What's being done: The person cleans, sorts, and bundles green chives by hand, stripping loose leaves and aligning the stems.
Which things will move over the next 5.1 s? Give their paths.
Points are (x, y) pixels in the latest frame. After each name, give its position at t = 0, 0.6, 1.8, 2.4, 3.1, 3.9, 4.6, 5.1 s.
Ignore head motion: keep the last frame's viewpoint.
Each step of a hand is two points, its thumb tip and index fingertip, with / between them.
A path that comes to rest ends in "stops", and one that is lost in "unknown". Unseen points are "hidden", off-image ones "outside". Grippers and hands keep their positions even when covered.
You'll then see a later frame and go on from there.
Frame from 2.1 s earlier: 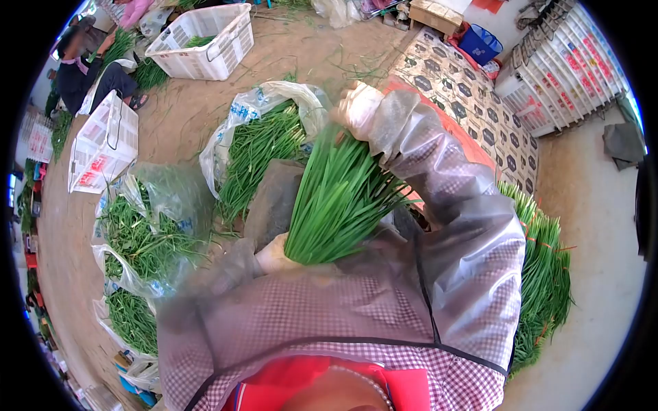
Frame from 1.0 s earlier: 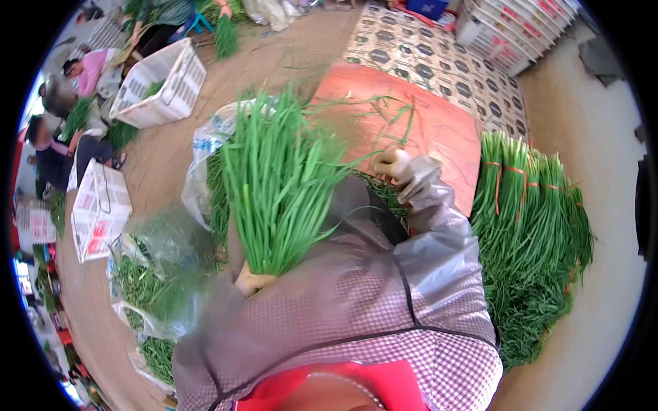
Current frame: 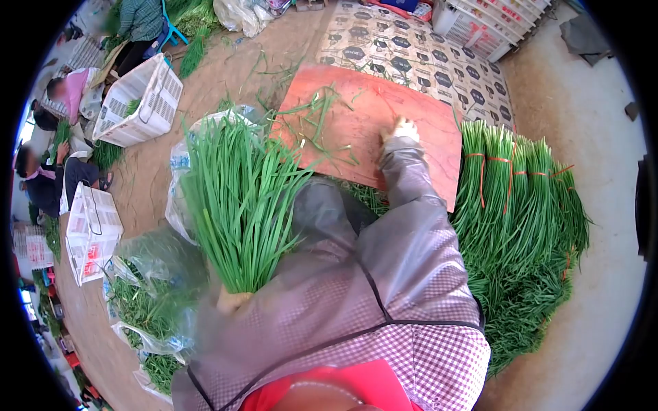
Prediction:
bunch of green chives: hidden hidden (231, 215) (203, 218) (229, 200) (331, 94) (376, 96) (447, 67)
thin red tie string: (387, 106) (382, 131) (393, 158) (393, 158) (393, 158) hidden hidden hidden
right hand: (381, 131)/(396, 120) (398, 159)/(401, 156) (279, 135)/(278, 120) (233, 238)/(221, 227) (234, 198)/(208, 178) (335, 67)/(321, 54) (385, 78)/(377, 54) (419, 68)/(426, 46)

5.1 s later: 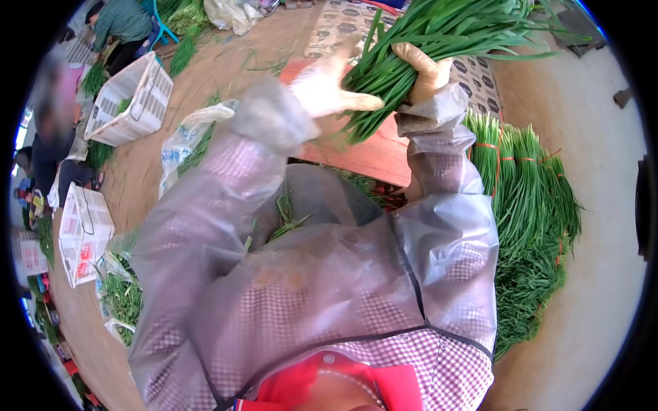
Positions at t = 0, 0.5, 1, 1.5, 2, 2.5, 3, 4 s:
bunch of green chives: (427, 46) (406, 59) (404, 96) (381, 115) (392, 101) (385, 113) stops
bunch of green chives: hidden hidden hidden hidden hidden hidden (203, 172) (189, 168)
left hand: (375, 107)/(360, 41) (398, 87)/(398, 81) (415, 90)/(409, 72) (389, 153)/(357, 118) (386, 156)/(366, 119) (173, 153)/(174, 144) (214, 192)/(193, 173) (190, 193)/(191, 185)
right hand: (401, 47)/(408, 29) (390, 78)/(396, 56) (411, 66)/(399, 65) (387, 94)/(393, 98) (375, 127)/(368, 113) (363, 127)/(356, 117) (223, 166)/(221, 163) (204, 146)/(213, 141)

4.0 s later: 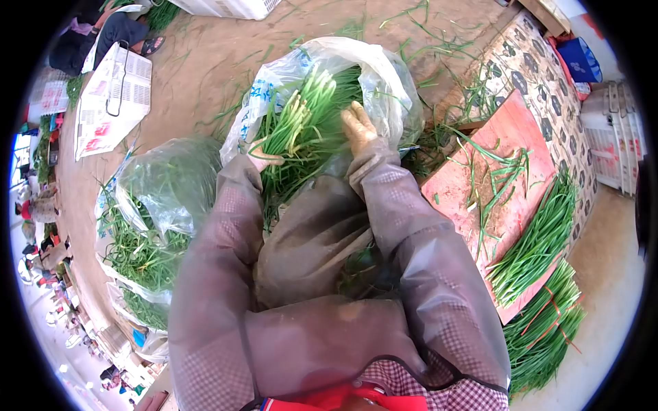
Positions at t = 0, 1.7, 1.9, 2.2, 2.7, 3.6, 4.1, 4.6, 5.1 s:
bunch of green chives: (298, 125) (308, 155) (288, 153) (262, 198) (261, 352) outside hidden (581, 361) outside
left hand: (279, 155)/(283, 139) (308, 170)/(292, 120) (289, 158)/(294, 142) (226, 212)/(221, 179) (265, 311)/(320, 293) (393, 400)/(406, 388) unknown
right hand: (344, 115)/(353, 106) (327, 122)/(322, 114) (279, 137)/(276, 125) (280, 136)/(274, 127) (287, 376)/(256, 387) outside unknown

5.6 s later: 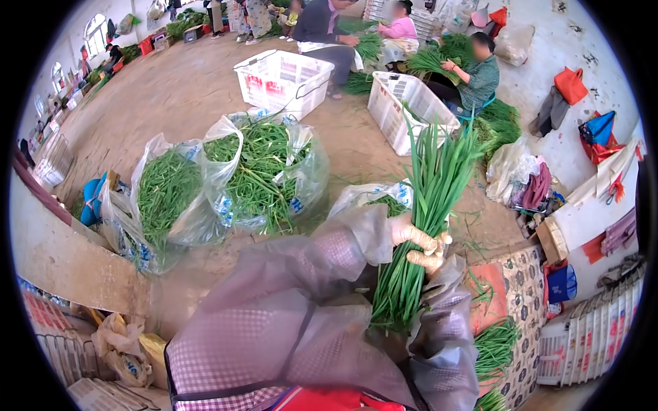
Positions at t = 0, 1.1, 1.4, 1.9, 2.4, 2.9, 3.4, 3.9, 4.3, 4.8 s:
bunch of green chives: (424, 224) (366, 222) (374, 233) (377, 232) (366, 229) (369, 232) (384, 237) (367, 230) (356, 227) (369, 238)
left hand: (435, 252)/(444, 243) (353, 184)/(353, 185) (358, 191)/(358, 194) (361, 193)/(360, 195) (353, 191)/(352, 192) (358, 192)/(356, 195) (359, 194)/(359, 198) (352, 194)/(353, 197) (338, 184)/(337, 183) (352, 191)/(354, 188)
right hand: (411, 253)/(415, 227) (467, 313)/(459, 320) (429, 290)/(426, 288) (420, 267)/(415, 268) (461, 275)/(453, 277) (477, 269)/(466, 279) (444, 276)/(434, 281) (439, 299)/(436, 288) (460, 296)/(454, 291) (418, 296)/(413, 293)

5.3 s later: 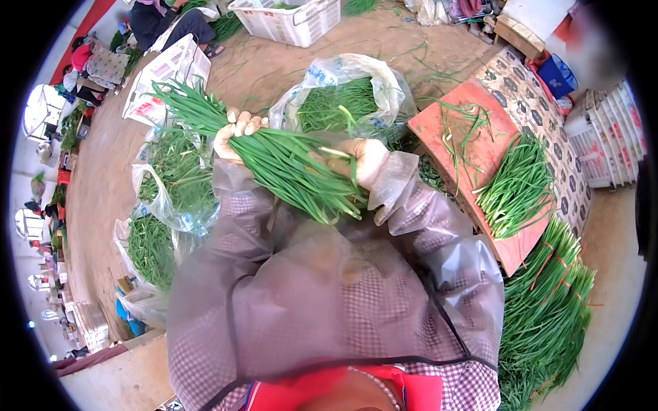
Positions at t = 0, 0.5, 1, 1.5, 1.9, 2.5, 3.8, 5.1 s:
bunch of green chives: (272, 159) (280, 165) (280, 165) (278, 164) (276, 164) (282, 160) (283, 163) (285, 146)
left hand: (231, 130)/(231, 120) (226, 138)/(227, 132) (227, 137)/(229, 134) (225, 138)/(227, 133) (226, 135)/(228, 131) (236, 131)/(237, 125) (230, 134)/(232, 127) (236, 128)/(236, 135)
right hand: (329, 166)/(331, 158) (435, 157)/(423, 149) (366, 170)/(363, 168) (371, 178)/(370, 170) (389, 159)/(384, 162) (343, 150)/(339, 153) (335, 166)/(331, 162) (390, 146)/(382, 159)

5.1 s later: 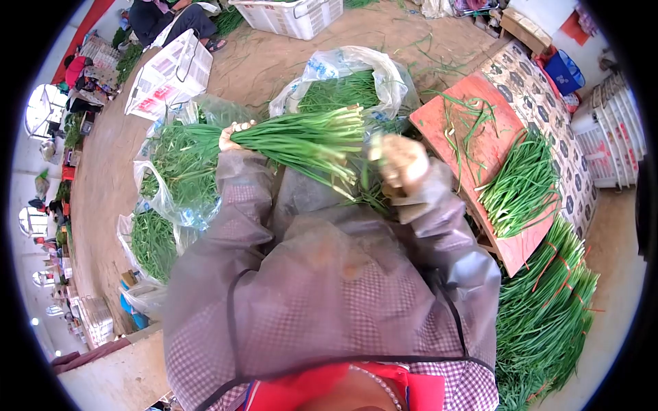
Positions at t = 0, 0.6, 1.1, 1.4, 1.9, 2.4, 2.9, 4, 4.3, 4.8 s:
bunch of green chives: (283, 141) (289, 140) (287, 136) (286, 136) (289, 136) (289, 137) (293, 137) (304, 141) (298, 141) (287, 143)
left hand: (233, 124)/(233, 131) (239, 124)/(239, 129) (241, 125)/(242, 127) (239, 131)/(241, 134) (242, 130)/(244, 132) (243, 133)/(245, 134) (245, 134)/(246, 134) (259, 133)/(259, 136) (254, 133)/(255, 135) (241, 133)/(242, 135)
right hand: (386, 143)/(378, 156) (385, 114)/(377, 118) (346, 136)/(337, 143) (400, 138)/(392, 143) (361, 169)/(351, 159) (377, 165)/(366, 168) (348, 174)/(349, 154) (383, 198)/(383, 210) (427, 181)/(422, 174) (391, 162)/(386, 166)

